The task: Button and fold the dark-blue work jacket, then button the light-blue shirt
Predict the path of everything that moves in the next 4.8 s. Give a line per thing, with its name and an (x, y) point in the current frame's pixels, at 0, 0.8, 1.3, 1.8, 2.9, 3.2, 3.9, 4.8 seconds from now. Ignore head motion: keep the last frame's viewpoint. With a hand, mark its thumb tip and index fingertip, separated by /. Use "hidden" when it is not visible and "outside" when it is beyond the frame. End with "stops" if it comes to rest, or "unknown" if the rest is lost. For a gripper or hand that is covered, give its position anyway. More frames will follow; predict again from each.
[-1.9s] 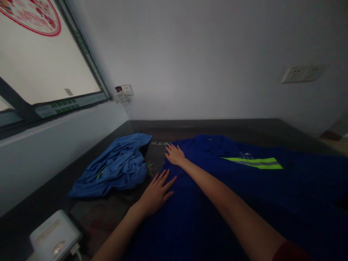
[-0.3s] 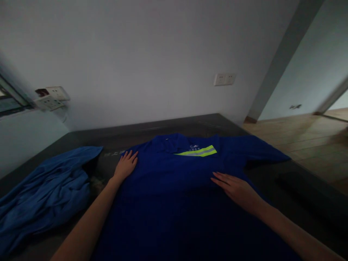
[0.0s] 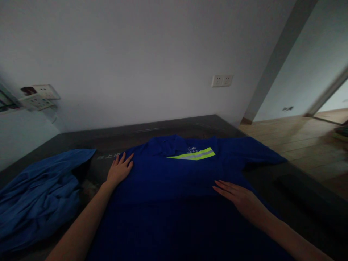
dark-blue work jacket: (177, 194) (182, 191) (181, 184) stops
left hand: (132, 163)/(132, 155) (161, 150)/(164, 146) (185, 149)/(183, 142) (185, 149)/(183, 142) unknown
right hand: (233, 195)/(213, 188) (197, 144)/(194, 144) (186, 140)/(183, 139) (184, 137)/(184, 138) (185, 140)/(185, 139) (184, 137)/(184, 137) (187, 134)/(188, 133) (210, 138)/(212, 140)

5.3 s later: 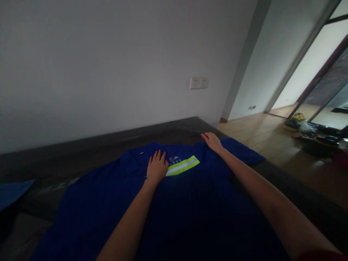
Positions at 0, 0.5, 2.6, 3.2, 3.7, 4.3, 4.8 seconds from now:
dark-blue work jacket: (165, 203) (167, 205) (173, 219) (165, 226) (164, 223) (168, 227) (164, 218)
left hand: (166, 161)/(165, 153) (166, 161)/(165, 153) (170, 157)/(174, 153) (159, 181)/(168, 173) (162, 192)/(180, 190) (134, 165)/(140, 159) outside
right hand: (202, 136)/(203, 140) (215, 152)/(214, 146) (202, 171)/(192, 171) (181, 243)/(168, 218) (181, 239)/(171, 214) (185, 235)/(174, 202) (199, 213)/(186, 199)

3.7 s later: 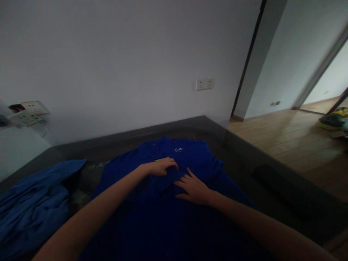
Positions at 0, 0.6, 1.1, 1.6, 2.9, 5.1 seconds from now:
dark-blue work jacket: (170, 199) (171, 200) (170, 197) (172, 199) (178, 191) (172, 198)
left hand: (165, 169)/(179, 170) (145, 145)/(149, 142) (101, 201)/(114, 200) (184, 154)/(189, 151) (205, 148)/(204, 143) (118, 182)/(118, 168)
right hand: (176, 198)/(171, 184) (178, 195)/(172, 175) (191, 185)/(182, 174) (217, 167)/(218, 161) (219, 168)/(217, 170) (229, 176)/(217, 167)

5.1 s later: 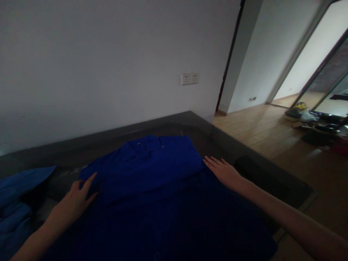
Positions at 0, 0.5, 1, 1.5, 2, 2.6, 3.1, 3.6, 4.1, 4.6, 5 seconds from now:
dark-blue work jacket: (160, 197) (158, 193) (160, 189) (159, 190) (159, 190) (157, 189) (158, 191) (160, 192) (163, 191) stops
left hand: (97, 189)/(97, 174) (209, 174)/(210, 164) (216, 177)/(216, 166) (213, 172)/(213, 162) (209, 177)/(208, 166) (201, 166)/(199, 158) (209, 175)/(209, 164) (209, 177)/(214, 166) (215, 175)/(216, 165) (217, 178)/(219, 168) (205, 164)/(207, 163)
right hand: (215, 169)/(203, 162) (186, 142)/(190, 141) (187, 136)/(189, 136) (191, 133)/(193, 135) (197, 152)/(200, 153) (204, 152)/(205, 151) (191, 144)/(193, 145) (194, 139)/(196, 141) (187, 136)/(188, 136) (188, 134)/(190, 133) (195, 131)/(193, 132)

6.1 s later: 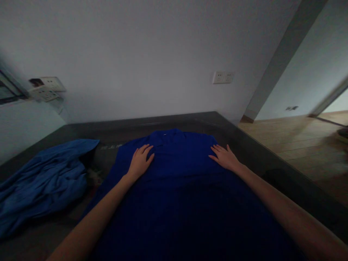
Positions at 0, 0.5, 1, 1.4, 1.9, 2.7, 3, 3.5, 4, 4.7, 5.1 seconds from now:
dark-blue work jacket: (178, 186) (178, 186) (178, 186) (178, 186) (178, 186) (178, 186) (178, 186) (178, 186) (168, 178) (166, 179) (168, 185)
left hand: (152, 154)/(151, 146) (135, 158)/(132, 162) (132, 159)/(130, 154) (132, 161)/(135, 152) (151, 168)/(152, 157) unknown
right hand: (208, 156)/(209, 148) (202, 141)/(204, 138) (203, 143)/(205, 138) (204, 143)/(205, 137) (204, 144)/(206, 139) (199, 142)/(201, 136) (194, 139)/(196, 134) (200, 136)/(202, 132) (203, 129)/(205, 130) (204, 129)/(203, 124) (196, 141)/(199, 137)

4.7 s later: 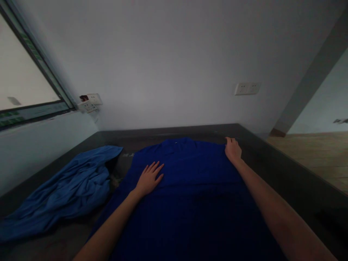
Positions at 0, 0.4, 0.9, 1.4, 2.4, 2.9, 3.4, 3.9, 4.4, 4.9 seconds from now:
dark-blue work jacket: (184, 196) (185, 204) (185, 204) (185, 204) (185, 204) (180, 220) (191, 213) (203, 215) (222, 202) (230, 210)
right hand: (226, 143)/(225, 138) (217, 155)/(219, 150) (219, 154)/(218, 150) (204, 172)/(202, 162) (129, 176)/(137, 170) unknown

